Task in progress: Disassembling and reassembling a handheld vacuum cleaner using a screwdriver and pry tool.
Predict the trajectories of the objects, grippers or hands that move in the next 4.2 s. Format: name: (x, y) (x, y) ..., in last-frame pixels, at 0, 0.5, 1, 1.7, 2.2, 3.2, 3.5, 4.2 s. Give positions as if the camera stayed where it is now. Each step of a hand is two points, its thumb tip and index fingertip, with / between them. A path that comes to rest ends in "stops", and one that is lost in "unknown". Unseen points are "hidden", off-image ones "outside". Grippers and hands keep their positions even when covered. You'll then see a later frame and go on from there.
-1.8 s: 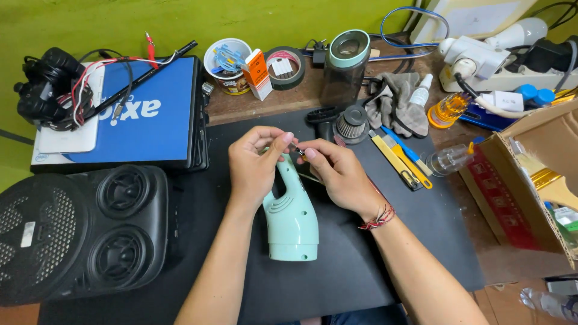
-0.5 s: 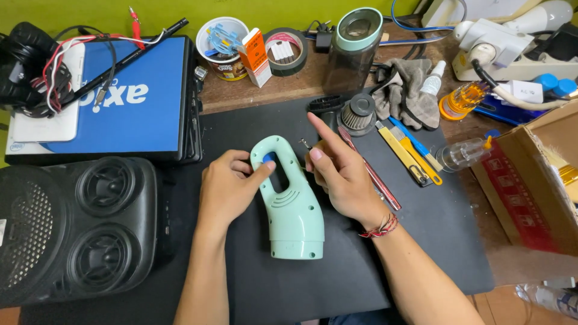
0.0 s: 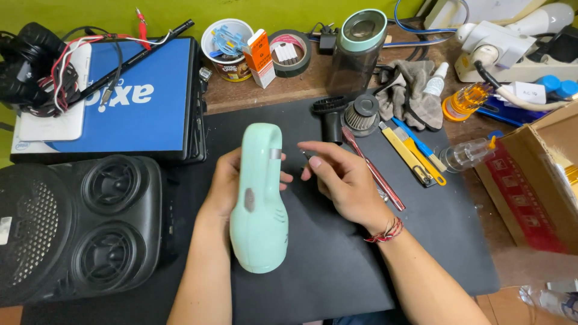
mint green handheld vacuum body: (259, 199) (251, 206) (249, 206) (253, 204) (253, 208) (259, 216) (256, 214) (254, 213)
stubby red and yellow screwdriver: (308, 157) (309, 174) (299, 174) (300, 175) (310, 180) (323, 179) (322, 179) (312, 180)
left hand: (274, 161)/(278, 152) (273, 165)/(277, 173) (270, 168)/(273, 172) (275, 166)/(275, 174) (282, 171)/(285, 183) (291, 184)/(293, 192) (290, 181)/(292, 193) (283, 175)/(288, 190)
right hand: (315, 160)/(300, 148) (302, 170)/(288, 164) (300, 175)/(286, 163) (299, 176)/(289, 162) (303, 173)/(289, 166) (311, 177)/(295, 174) (308, 176)/(293, 171) (303, 174)/(289, 172)

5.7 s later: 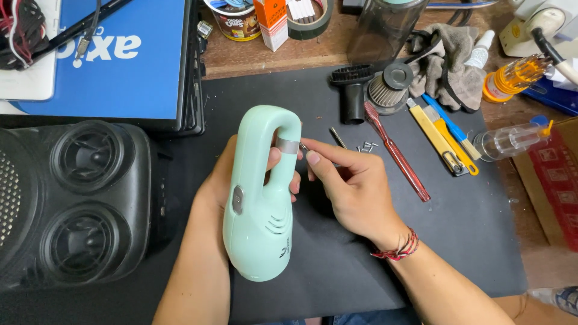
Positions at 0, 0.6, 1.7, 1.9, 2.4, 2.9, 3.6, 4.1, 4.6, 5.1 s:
mint green handheld vacuum body: (260, 194) (254, 197) (300, 210) (295, 210) (286, 220) (293, 229) (287, 232) (275, 227) (318, 164) (329, 200)
stubby red and yellow screwdriver: (316, 156) (313, 154) (322, 160) (323, 161) (325, 152) (326, 152) (340, 153) (340, 158) (365, 147) (377, 220)
left hand: (285, 154)/(295, 158) (279, 152)/(287, 158) (277, 134)/(279, 125) (288, 139)/(286, 122) (286, 140)/(290, 129) (294, 150)/(295, 139) (298, 155)/(304, 142) (303, 159)/(305, 138) (289, 138)/(298, 135) (317, 211)/(282, 203)
right hand: (317, 156)/(303, 139) (314, 156)/(296, 138) (291, 153)/(290, 122) (293, 153)/(289, 125) (301, 148)/(296, 128) (298, 147)/(299, 132) (304, 155)/(310, 142) (301, 160)/(311, 140) (355, 158)/(324, 145) (350, 251)/(342, 226)

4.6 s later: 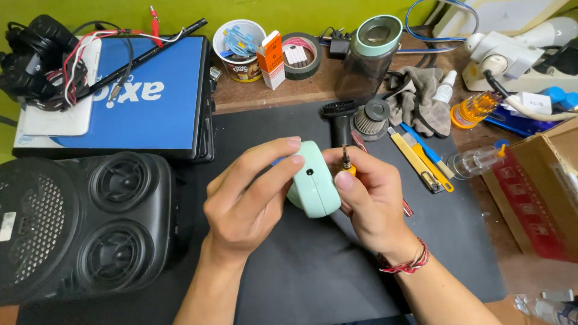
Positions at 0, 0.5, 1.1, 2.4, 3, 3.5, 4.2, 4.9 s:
mint green handheld vacuum body: (312, 181) (322, 208) (295, 166) (286, 150) (285, 150) (279, 152) (281, 152) (280, 163)
stubby red and yellow screwdriver: (348, 167) (359, 223) (333, 201) (331, 188) (329, 188) (314, 197) stops
left hand: (291, 162)/(297, 159) (312, 215)/(287, 208) (294, 210)/(304, 196) (297, 198)/(294, 179) (294, 198)/(294, 180) (283, 207)/(293, 181) (275, 199)/(284, 196) (278, 213)/(287, 210)
right hand: (340, 175)/(317, 166) (339, 246)/(334, 230) (314, 217)/(309, 195) (308, 186)/(299, 180) (308, 188)/(299, 180) (297, 201)/(302, 198) (293, 206)/(299, 202) (291, 205)/(301, 204)

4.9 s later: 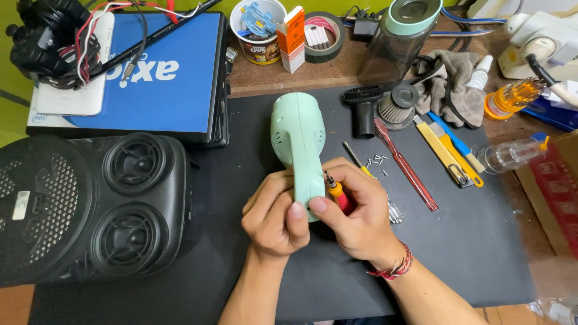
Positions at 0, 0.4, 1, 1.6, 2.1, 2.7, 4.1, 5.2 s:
mint green handheld vacuum body: (302, 150) (304, 147) (296, 150) (289, 147) (295, 156) (294, 153) (299, 207) (300, 207)
stubby red and yellow screwdriver: (336, 191) (328, 193) (320, 190) (313, 182) (320, 181) hidden hidden hidden
left hand: (301, 205)/(308, 201) (304, 177)/(296, 198) (295, 168)/(300, 197) (293, 169)/(293, 193) (304, 179)/(294, 199) (285, 201)/(250, 145) (299, 178)/(280, 140) (299, 201)/(274, 142)
right hand: (312, 197)/(321, 195) (308, 198)/(319, 206) (305, 196)/(313, 206) (317, 171)/(312, 201) (327, 164)/(324, 153) (296, 199)/(292, 197) (291, 195)/(304, 141) (292, 206)/(303, 141)

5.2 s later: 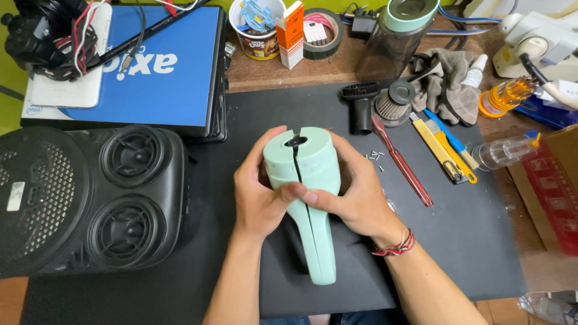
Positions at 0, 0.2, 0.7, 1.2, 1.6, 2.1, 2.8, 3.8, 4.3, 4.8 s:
mint green handheld vacuum body: (307, 194) (307, 194) (319, 180) (330, 214) (323, 189) (307, 168) (299, 165) stops
left hand: (307, 187)/(281, 131) (319, 218)/(283, 133) (344, 235)/(306, 129) (350, 256)/(316, 158) (302, 261)/(334, 172) (295, 212)/(304, 200) (294, 200)/(295, 203) (302, 165)/(289, 115) (299, 165)/(292, 118) (297, 165)/(290, 119)
right hand: (301, 193)/(310, 130) (304, 217)/(312, 140) (310, 226)/(321, 130) (320, 240)/(330, 177) (322, 212)/(331, 186) (322, 197)/(309, 182) (304, 196)/(301, 199) (307, 180)/(317, 115) (308, 181)/(319, 119) (307, 178)/(331, 138)

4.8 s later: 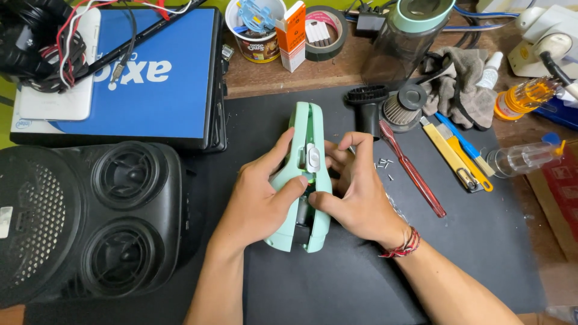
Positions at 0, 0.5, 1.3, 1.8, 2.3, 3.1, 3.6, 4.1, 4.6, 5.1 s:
mint green handheld vacuum body: (303, 179) (313, 168) (309, 166) (307, 166) (307, 166) (312, 172) (312, 172) (312, 175) stops
left hand: (300, 183)/(292, 132) (312, 194)/(289, 127) (312, 191)/(287, 121) (309, 194)/(291, 115) (317, 195)/(279, 115) (322, 205)/(295, 133) (321, 201)/(298, 135) (321, 201)/(295, 132) (319, 204)/(292, 129) (325, 204)/(300, 136)
right hand: (311, 195)/(336, 152) (317, 207)/(354, 171) (320, 204)/(354, 173) (320, 204)/(353, 174) (324, 200)/(353, 173) (308, 166)/(300, 121) (307, 159)/(303, 128) (310, 160)/(306, 125) (315, 159)/(305, 135) (315, 164)/(308, 129)

